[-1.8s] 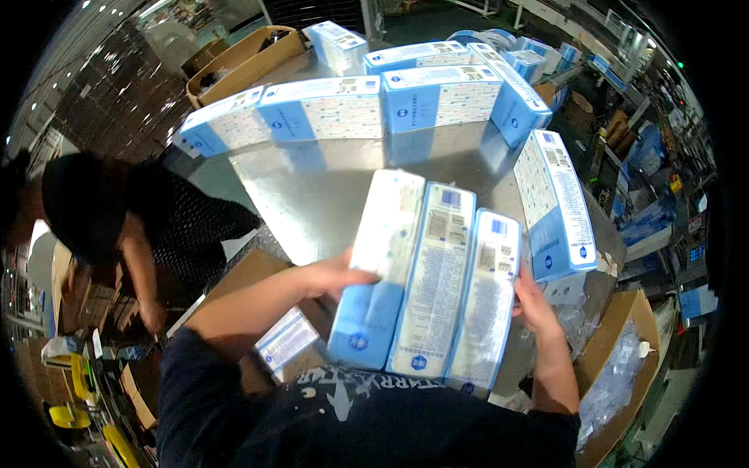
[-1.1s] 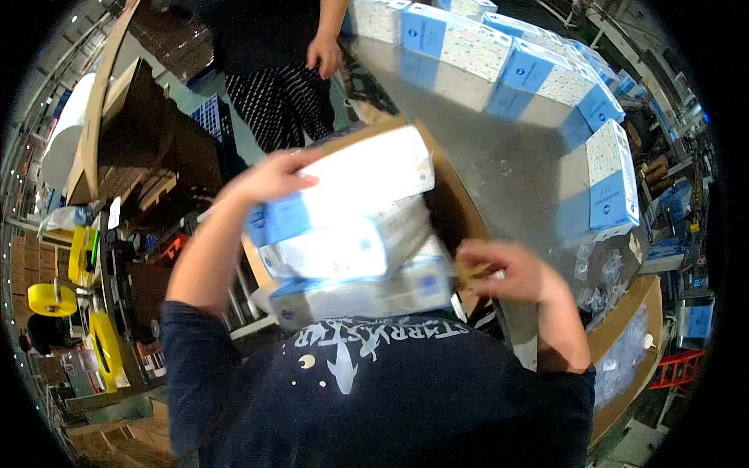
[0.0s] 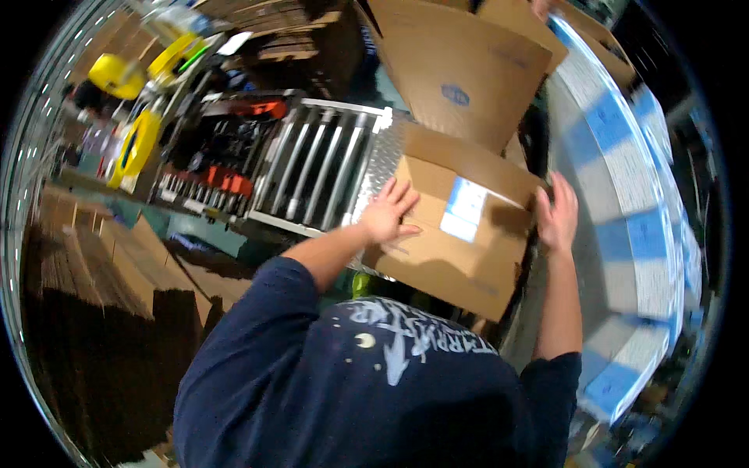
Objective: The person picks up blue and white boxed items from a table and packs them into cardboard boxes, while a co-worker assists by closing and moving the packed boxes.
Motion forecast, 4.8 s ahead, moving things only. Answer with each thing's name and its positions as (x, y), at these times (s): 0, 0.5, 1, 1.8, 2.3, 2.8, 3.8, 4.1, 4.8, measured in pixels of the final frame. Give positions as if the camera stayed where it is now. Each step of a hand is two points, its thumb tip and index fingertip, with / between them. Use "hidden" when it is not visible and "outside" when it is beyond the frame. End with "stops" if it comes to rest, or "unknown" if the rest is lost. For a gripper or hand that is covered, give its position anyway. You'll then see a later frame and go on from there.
brown cardboard box: (459, 222) (404, 208) (208, 114) (187, 143) (187, 143) hidden hidden hidden hidden
brown cardboard box: hidden hidden hidden hidden hidden hidden (336, 187) (344, 168) (367, 181)
left hand: (415, 233)/(415, 195) (404, 183)/(414, 177) (254, 121)/(246, 106) (205, 190)/(186, 167) unknown
right hand: (537, 191)/(544, 180) (493, 259)/(501, 252) (290, 128)/(309, 118) (418, 247)/(422, 243) (456, 253)/(457, 253) (402, 197)/(396, 165) (425, 256)/(422, 213) (495, 228)/(491, 218) (467, 93)/(469, 61)

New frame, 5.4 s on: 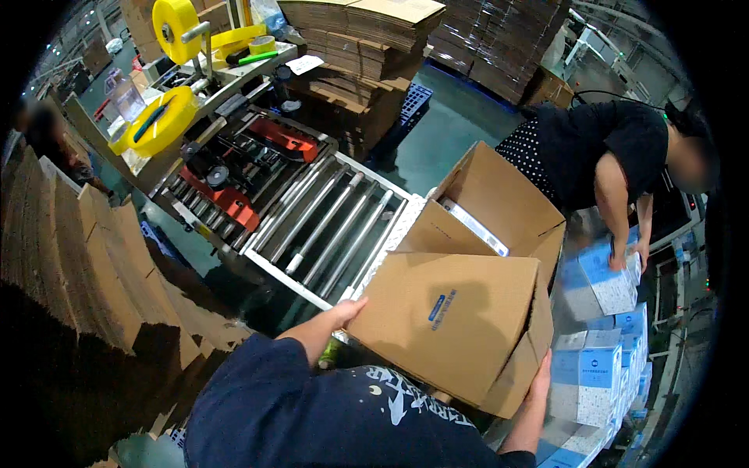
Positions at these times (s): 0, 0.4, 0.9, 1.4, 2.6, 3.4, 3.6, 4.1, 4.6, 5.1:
brown cardboard box: (454, 328) (396, 252) (407, 309) (417, 302) (465, 343) stops
bunch of three blue and white tissue packs: hidden hidden (594, 413) (591, 419) (588, 399) (625, 376) (608, 378) (486, 385) (493, 379) (499, 362)
left hand: (368, 299)/(367, 307) (395, 320)/(420, 303) (340, 281)/(345, 239) (391, 303)/(399, 294) (572, 385)/(575, 361) (576, 375)/(592, 344) (608, 257)/(600, 239) (454, 365)/(474, 343) (478, 356)/(496, 329) (473, 348)/(498, 320)
right hand: (551, 354)/(545, 347) (524, 333)/(517, 312) (475, 366)/(492, 357) (578, 454)/(603, 445) (600, 401)/(609, 394) (567, 426)/(576, 415) (524, 427)/(516, 412) outside/(525, 467) outside (499, 384)/(507, 365)

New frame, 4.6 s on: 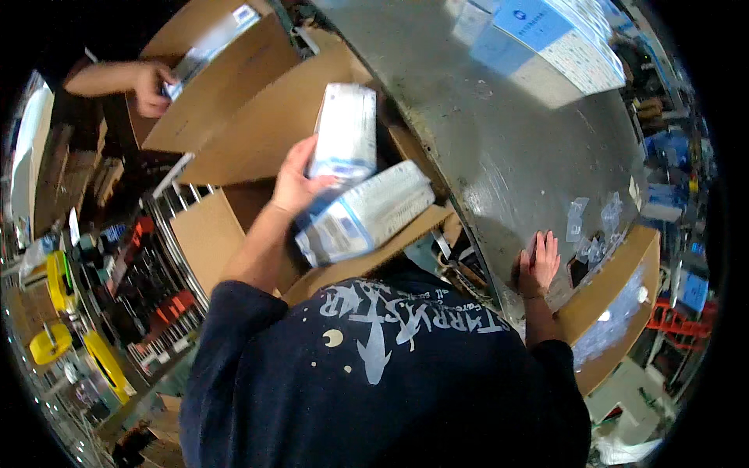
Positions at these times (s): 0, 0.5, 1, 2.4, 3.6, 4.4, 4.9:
bunch of three blue and white tissue packs: (357, 187) (324, 178) (330, 193) (345, 175) (331, 176) (393, 153) hidden
bunch of three blue and white tissue packs: (562, 41) (562, 41) (562, 41) (562, 41) (531, 23) (526, 36) (296, 161)
left hand: (334, 179)/(317, 140) (335, 171)/(314, 129) (351, 194)/(359, 180) (352, 208)/(364, 190) (292, 220)/(292, 204) (470, 30)/(453, 20) (189, 151)/(202, 105)
right hand: (524, 256)/(540, 233) (359, 191)/(357, 156) (398, 214)/(386, 195) (581, 183)/(589, 181) (571, 16)/(588, 9) (577, 79)/(549, 76) (506, 261)/(478, 238)

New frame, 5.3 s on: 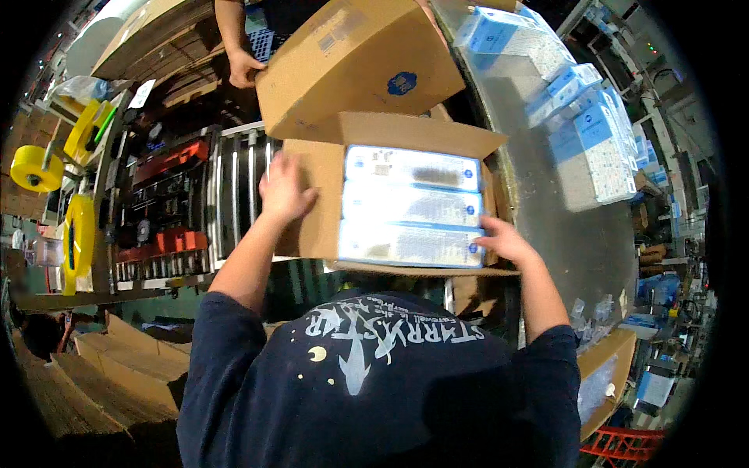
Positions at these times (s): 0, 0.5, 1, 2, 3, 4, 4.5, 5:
brown cardboard box: (392, 199) (371, 210) (355, 194) (146, 171) (72, 308) hidden hidden hidden
bunch of three blue and white tissue packs: (412, 207) (377, 215) (377, 215) hidden hidden hidden hidden hidden
brown cardboard box: hidden hidden hidden hidden hidden hidden (316, 202) (325, 176)
left hand: (311, 180)/(299, 162) (320, 270)/(314, 251) (318, 237)/(307, 181) (186, 174)/(167, 160) unknown
right hand: (473, 244)/(476, 221) (465, 221)/(461, 216) (420, 120)/(421, 99) (220, 152)/(238, 131) (384, 201)/(382, 200) (421, 243)/(365, 173) (440, 221)/(428, 207) (401, 177)/(390, 139)

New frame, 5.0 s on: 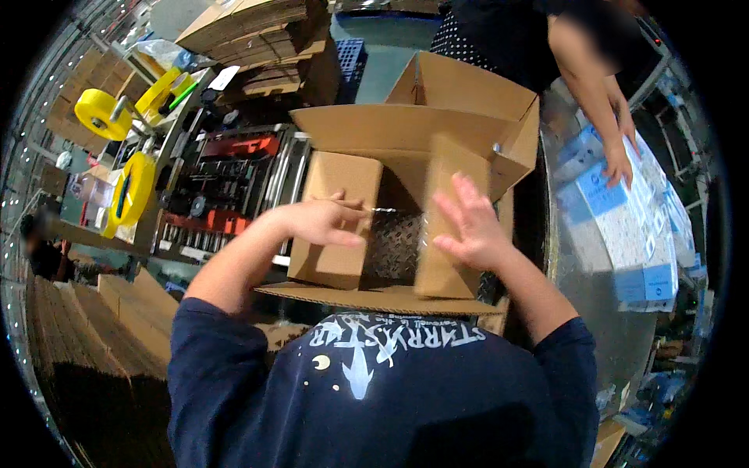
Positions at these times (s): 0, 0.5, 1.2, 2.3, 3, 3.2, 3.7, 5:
brown cardboard box: (392, 216) (394, 207) (445, 210) (434, 235) (452, 235) (451, 233) (459, 222) (459, 222)
bunch of blue and white tissue packs: hidden hidden hidden (673, 244) (670, 237) (669, 237) (674, 238) (642, 252)
left hand: (354, 247)/(363, 210) (332, 239)/(316, 191) (315, 230)/(303, 222) (339, 250)/(327, 212) (364, 287)/(352, 263) (357, 286)/(343, 263) (368, 272)/(353, 255) (479, 237)/(476, 231)
right hand: (455, 233)/(455, 196) (425, 146)/(426, 123) (533, 208)/(537, 201) (496, 264)/(517, 246) (654, 202)/(665, 199) (649, 199)/(659, 189) (654, 207)/(655, 198) (651, 282)/(652, 278)

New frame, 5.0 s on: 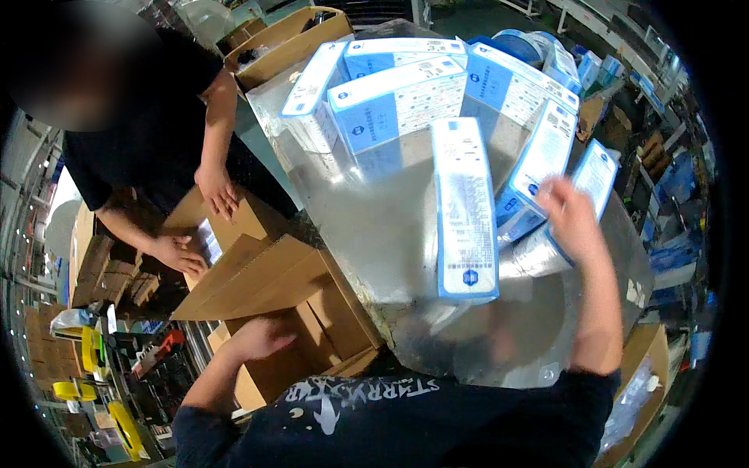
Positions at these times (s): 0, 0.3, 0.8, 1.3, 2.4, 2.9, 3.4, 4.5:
brown cardboard box: (293, 328) (293, 328) (293, 328) (293, 328) (293, 328) (293, 328) (293, 328) (281, 338)
bunch of blue and white tissue packs: (491, 193) (516, 211) (464, 276) (398, 226) (253, 324) (288, 310) (320, 297) (297, 314)
blue and white tissue pack: (585, 193) (585, 193) (531, 290) (533, 254) (352, 278) (278, 331) (451, 247) (445, 307)
left hand: (289, 341)/(291, 331) (464, 244)/(451, 185) (426, 287)/(423, 242) (352, 313)/(357, 244) (284, 316)/(244, 290) (330, 355)/(307, 327) (329, 335)/(316, 309) (328, 338)/(307, 294)
right hand: (545, 205)/(547, 193) (511, 225)/(516, 204) (547, 306)/(558, 263) (496, 328)/(510, 279) (375, 296)/(397, 225) (300, 335)/(291, 282) (450, 331)/(484, 237) (323, 373)/(339, 347)

